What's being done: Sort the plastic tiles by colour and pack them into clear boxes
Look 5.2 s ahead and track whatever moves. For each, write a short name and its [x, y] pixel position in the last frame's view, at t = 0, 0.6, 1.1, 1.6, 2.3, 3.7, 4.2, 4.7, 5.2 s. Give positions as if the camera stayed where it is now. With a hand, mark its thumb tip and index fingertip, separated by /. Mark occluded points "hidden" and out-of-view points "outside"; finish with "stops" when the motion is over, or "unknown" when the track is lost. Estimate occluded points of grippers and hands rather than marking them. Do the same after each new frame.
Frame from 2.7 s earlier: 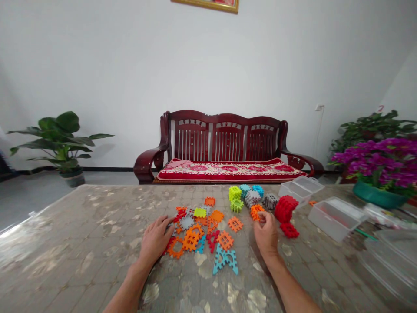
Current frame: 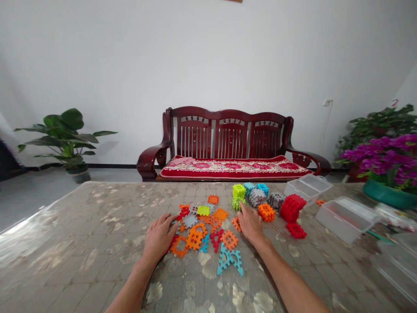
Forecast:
light orange square tile: [237, 223] [237, 223] [240, 219] [242, 215] stops
light orange square tile: [229, 239] [229, 239] [229, 239] [230, 239] [233, 228] hidden hidden [236, 229] [238, 223]
solid orange square tile: [221, 215] [221, 215] [221, 215] [221, 215] [221, 215] hidden [221, 218] [243, 227] [231, 230]
right hand: [240, 212]/[238, 202] [241, 212]/[237, 201] [242, 224]/[238, 216] [242, 244]/[228, 226] [242, 232]/[235, 217] [223, 221]/[210, 212] [226, 224]/[217, 217] [242, 237]/[236, 219] [234, 237]/[230, 219]

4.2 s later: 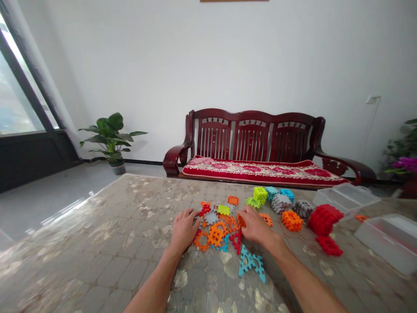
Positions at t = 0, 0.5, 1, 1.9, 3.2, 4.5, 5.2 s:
light orange square tile: hidden [257, 233] [260, 228] [264, 220] stops
solid orange square tile: [241, 220] [265, 232] [252, 234] [261, 238] [268, 242] hidden hidden
right hand: [246, 227]/[237, 219] [264, 242]/[257, 223] [255, 242]/[251, 223] [266, 247]/[254, 226] [278, 251]/[271, 231] [281, 235]/[275, 223] [272, 244]/[265, 237]

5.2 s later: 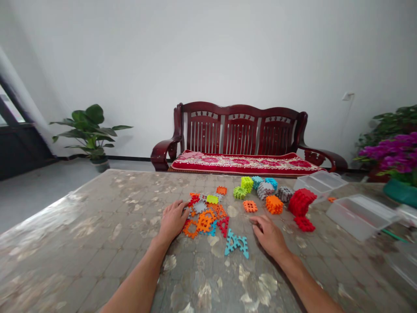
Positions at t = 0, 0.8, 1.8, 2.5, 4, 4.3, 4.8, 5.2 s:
orange four-hole tile: [205, 223] [205, 223] [205, 223] [205, 223] [197, 216] stops
orange round-hole tile: [208, 217] [208, 217] [205, 218] [209, 215] [209, 215] [210, 214] [267, 199] [273, 200]
left hand: [187, 209]/[189, 203] [194, 209]/[196, 205] [206, 223]/[208, 213] [183, 207]/[187, 204] [189, 212]/[191, 212] stops
right hand: [256, 226]/[249, 221] [255, 226]/[249, 221] [254, 226]/[248, 221] [255, 226]/[248, 221] [209, 221]/[208, 209] [214, 220]/[212, 210] [269, 205]/[267, 193] [279, 204]/[278, 191]

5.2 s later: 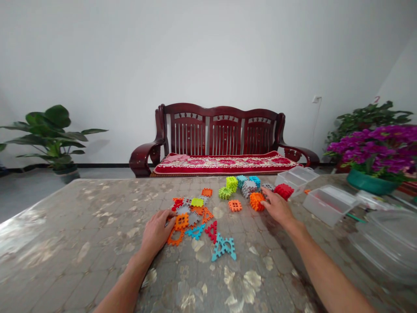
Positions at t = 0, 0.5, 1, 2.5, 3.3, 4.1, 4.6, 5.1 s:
orange round-hole tile: hidden hidden hidden hidden [187, 218] [209, 222] [238, 200] [258, 197]
left hand: [173, 218]/[176, 218] [174, 218]/[175, 217] [173, 220]/[176, 218] [180, 224]/[178, 219] [179, 216]/[179, 217] [204, 223]/[200, 227] [178, 209]/[179, 211] [158, 212]/[159, 209]
right hand: [263, 201]/[261, 189] [252, 201]/[263, 189] [260, 204]/[267, 194] [239, 219]/[233, 216] [224, 225]/[217, 218] [214, 230]/[213, 210] [240, 206]/[244, 195] [260, 200]/[266, 193]

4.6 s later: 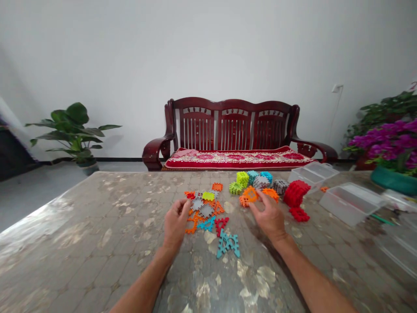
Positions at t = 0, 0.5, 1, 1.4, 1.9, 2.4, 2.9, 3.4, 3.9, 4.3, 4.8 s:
orange round-hole tile: [250, 196] [270, 193] [270, 192] hidden hidden hidden hidden hidden hidden hidden hidden
left hand: [190, 203]/[191, 204] [171, 204]/[171, 202] [172, 204]/[172, 203] [172, 204]/[173, 203] [173, 204]/[174, 202] [173, 204]/[174, 203] [173, 204]/[174, 203] [181, 207]/[182, 206] stops
right hand: [252, 202]/[256, 191] [273, 196]/[279, 189] [267, 198]/[280, 187] [263, 198]/[279, 186] [265, 199]/[281, 186] [268, 202]/[283, 190] [266, 202]/[283, 190] [262, 202]/[267, 189] [262, 194]/[280, 185] [267, 194]/[278, 184] [265, 196]/[280, 186]

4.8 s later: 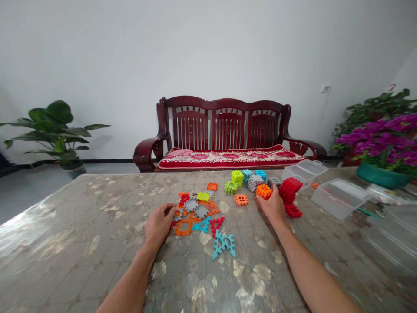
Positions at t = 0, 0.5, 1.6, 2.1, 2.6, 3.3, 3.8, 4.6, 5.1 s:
orange cut-out tile: [212, 209] [212, 209] [212, 209] [212, 209] [207, 211] [220, 205] [225, 203] [221, 201] [259, 185]
grey round-hole tile: [177, 214] [178, 214] [188, 220] [180, 216] stops
solid grey square tile: [201, 211] [201, 211] [204, 211] [205, 201] stops
left hand: [173, 208]/[176, 207] [173, 208]/[176, 207] [181, 210]/[184, 206] [176, 217]/[183, 213] [171, 211]/[177, 208] stops
right hand: [259, 194]/[274, 184] [260, 195]/[275, 186] [205, 216]/[200, 206] [213, 206]/[208, 200] [206, 214]/[206, 215] [225, 197]/[222, 198] [222, 207]/[223, 195] [220, 206]/[221, 193] [256, 188]/[261, 177]

